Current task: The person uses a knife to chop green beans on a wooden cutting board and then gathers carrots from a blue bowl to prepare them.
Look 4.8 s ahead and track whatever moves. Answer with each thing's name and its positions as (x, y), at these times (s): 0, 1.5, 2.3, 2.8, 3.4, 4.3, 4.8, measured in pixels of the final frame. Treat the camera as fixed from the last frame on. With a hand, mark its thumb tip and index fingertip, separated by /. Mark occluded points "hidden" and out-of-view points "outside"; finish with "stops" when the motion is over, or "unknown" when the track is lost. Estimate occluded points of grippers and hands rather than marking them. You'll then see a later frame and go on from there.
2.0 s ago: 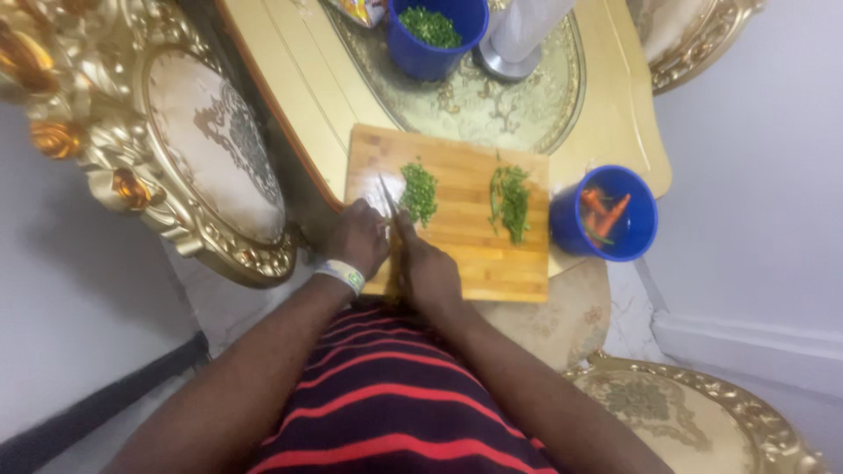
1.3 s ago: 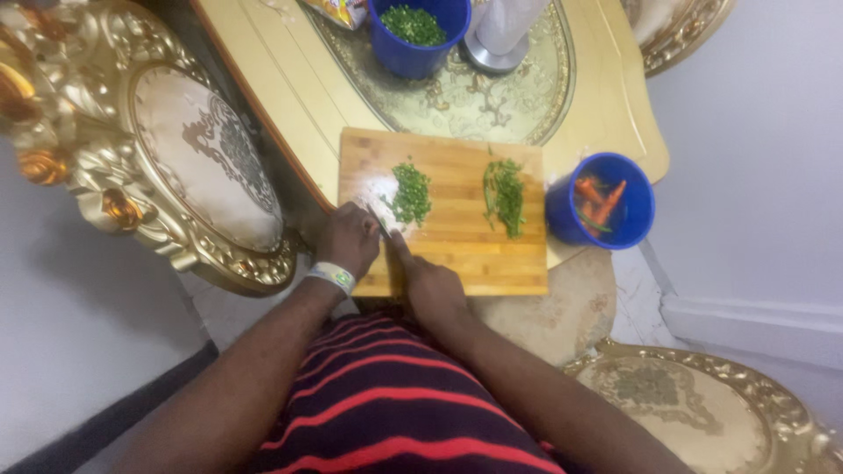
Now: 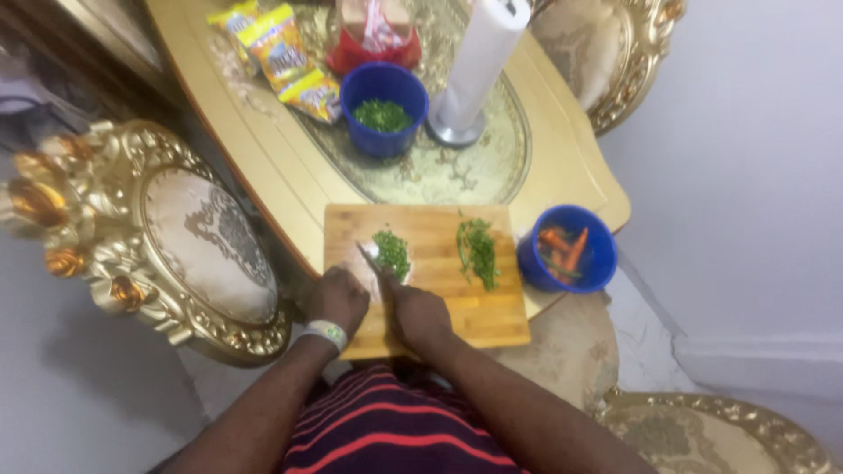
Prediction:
steel kitchen knife: (379, 274) (514, 300) (603, 337) (625, 261) (622, 241) (625, 266) (651, 260)
long orange carrot: hidden hidden hidden (562, 238) (566, 259) (570, 279) (592, 289)
bunch of whole green beans: hidden hidden hidden (545, 227) (573, 236) (555, 244) (570, 205)
left hand: (357, 289)/(350, 293) (448, 251)/(441, 253) (551, 269)/(540, 233) (563, 250)/(551, 248) (576, 268)/(583, 263) (554, 257)/(545, 256) (573, 212)/(564, 217)
right hand: (399, 311)/(389, 270) (524, 325)/(521, 296) (609, 361)/(593, 340) (614, 268)/(613, 258) (610, 238)/(616, 232) (618, 259)/(614, 248) (646, 261)/(638, 250)

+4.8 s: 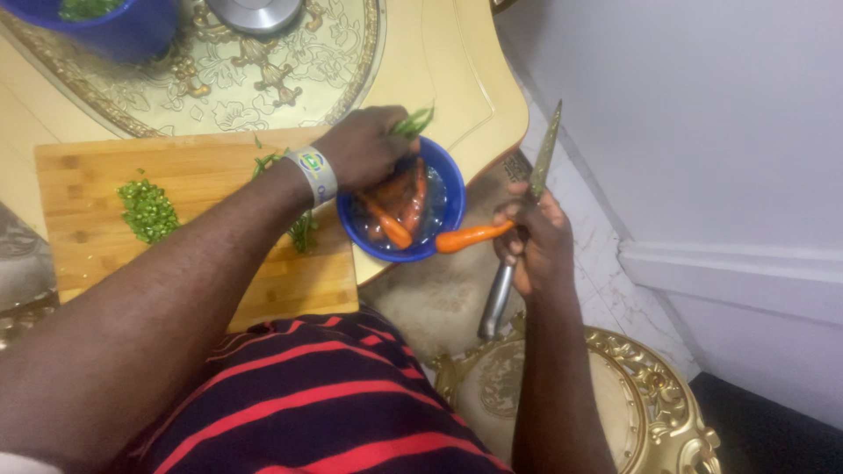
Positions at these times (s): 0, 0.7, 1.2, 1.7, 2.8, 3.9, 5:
steel kitchen knife: (529, 204) (520, 217) (518, 212) (516, 215) (517, 214) (423, 171) (346, 197)
long orange carrot: (472, 236) (464, 247) (463, 242) (461, 245) (460, 245) (378, 177) (375, 180)
bunch of whole green beans: (410, 125) (407, 130) (405, 134) (435, 160) hidden (210, 243) (227, 254)
left hand: (410, 137)/(407, 144) (440, 197)/(429, 211) (417, 144)/(391, 167) (422, 160)/(414, 167) (417, 192)/(391, 183) (210, 231)/(231, 219) (182, 273)/(215, 241)
right hand: (519, 208)/(516, 189) (509, 222)/(508, 202) (506, 215)/(503, 195) (503, 217)/(501, 198) (501, 217)/(499, 198) (396, 173)/(434, 149) (215, 246)/(222, 240)

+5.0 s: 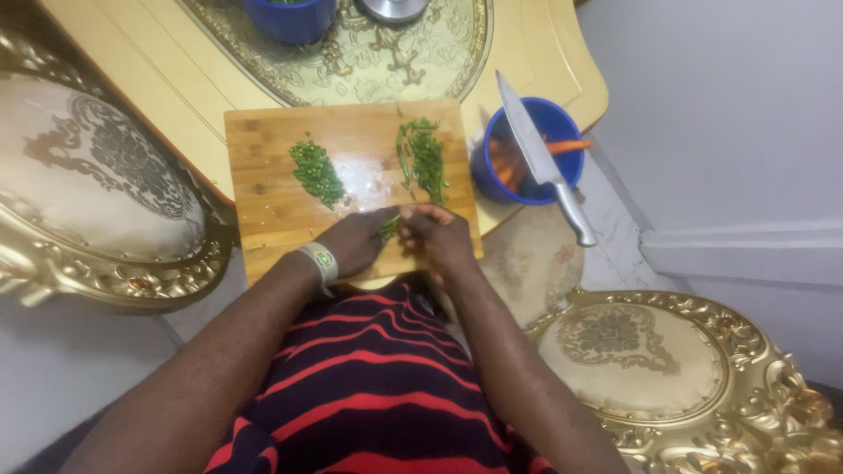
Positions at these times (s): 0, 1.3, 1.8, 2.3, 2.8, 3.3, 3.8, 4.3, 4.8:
bunch of whole green beans: (389, 226) (384, 236) (384, 236) (384, 236) (384, 236) (392, 226) (375, 200) (371, 187) (328, 166)
left hand: (384, 234)/(399, 210) (367, 218)/(367, 174) (379, 198)/(385, 179) (434, 218)/(435, 209) (383, 203)/(378, 195) (400, 199)/(399, 196) (379, 192)/(387, 192) (371, 175)/(388, 178) (343, 185)/(346, 181)
right hand: (405, 213)/(403, 209) (466, 217)/(462, 223) (478, 219)/(475, 224) (458, 213)/(459, 225) (414, 245)/(412, 237) (409, 210)/(410, 200) (387, 227)/(394, 216) (388, 216)/(374, 208) (407, 221)/(397, 207)

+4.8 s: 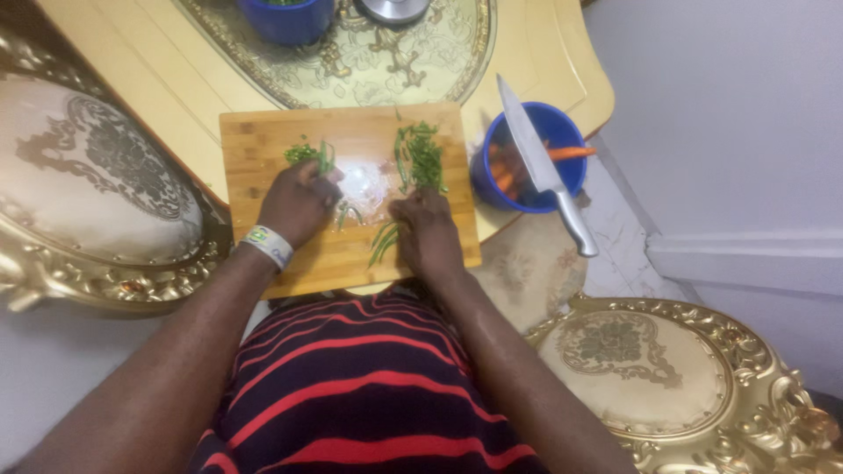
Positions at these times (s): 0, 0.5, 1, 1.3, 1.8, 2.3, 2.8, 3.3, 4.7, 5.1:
bunch of whole green beans: (324, 163) (390, 191) (369, 182) (349, 185) (333, 161) (361, 182) (341, 187) (328, 185) (379, 164) (397, 186)
left hand: (337, 183)/(341, 179) (382, 205)/(375, 218) (380, 199)/(372, 218) (357, 200)/(346, 210) (338, 187)/(334, 205) (372, 187)/(376, 207) (353, 205)/(363, 203) (352, 191)/(353, 204) (400, 173)/(399, 191) (417, 190)/(425, 208)
right hand: (403, 222)/(392, 207) (412, 223)/(414, 216) (410, 201)/(408, 184) (408, 235)/(411, 222) (403, 227)/(409, 223) (370, 214)/(369, 225) (419, 230)/(427, 221) (420, 233)/(425, 227) (424, 205)/(423, 207) (409, 209)/(410, 214)

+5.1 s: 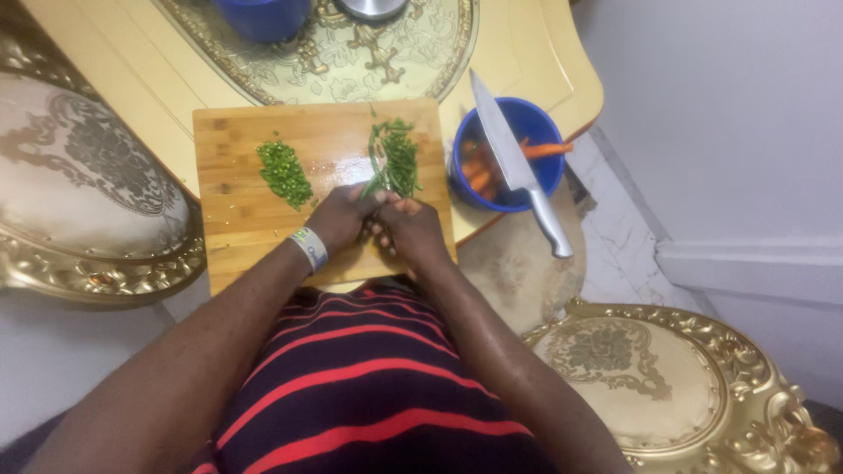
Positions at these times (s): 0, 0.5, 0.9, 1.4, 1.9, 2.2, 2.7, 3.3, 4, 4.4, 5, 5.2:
steel kitchen knife: (515, 165) (515, 165) (515, 165) (515, 165) (515, 165) (515, 165) (515, 165) (515, 165) (519, 162) (418, 213) (399, 246) (388, 240)
bunch of whole green beans: (373, 188) (341, 216) (346, 265) (347, 284) (355, 240) (352, 243) (354, 242) (350, 238) (365, 217) stops
left hand: (385, 192)/(395, 210) (360, 192)/(353, 206) (363, 246)/(370, 253) (365, 271)/(372, 276) (361, 247)/(353, 242) (354, 250)/(349, 243) (344, 253)/(347, 242) (340, 250)/(340, 244) (353, 238)/(355, 230) (363, 237)/(360, 228) (363, 237)/(361, 226) (360, 237)/(358, 233)
right hand: (379, 211)/(380, 217) (406, 176)/(407, 151) (368, 234)/(364, 214) (364, 258)/(369, 246) (368, 244)/(364, 238) (363, 245)/(367, 240) (379, 239)/(377, 229) (358, 247)/(358, 230) (526, 176)/(538, 145) (446, 247)/(439, 223) (417, 279)/(413, 249) (408, 289)/(406, 242)

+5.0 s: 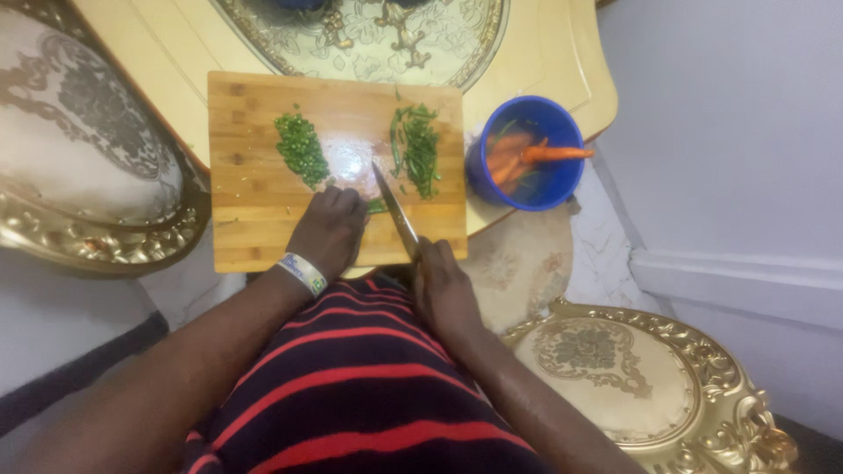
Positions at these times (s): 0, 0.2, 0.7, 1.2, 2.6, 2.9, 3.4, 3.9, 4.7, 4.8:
steel kitchen knife: (407, 234) (398, 228) (375, 186) (404, 181) (284, 175) (315, 209) (303, 185) (280, 170) (289, 184) (289, 187)
bunch of whole green beans: (373, 205) (372, 204) (365, 201) (363, 215) (255, 175) (264, 182) (263, 178) (261, 180) stops
left hand: (366, 222)/(364, 210) (363, 222)/(360, 217) (361, 214)/(358, 211) (362, 235)/(356, 225) (256, 195)/(261, 184) (258, 187)/(262, 180) (252, 203)/(261, 194) stops
right hand: (420, 268)/(419, 238) (409, 277)/(412, 231) (380, 245)/(385, 185) (418, 227)/(412, 179) (294, 224)/(275, 168) (310, 270)/(306, 201) (308, 243)/(290, 185) (290, 222)/(277, 160) (294, 239)/(281, 177) (306, 250)/(283, 182)

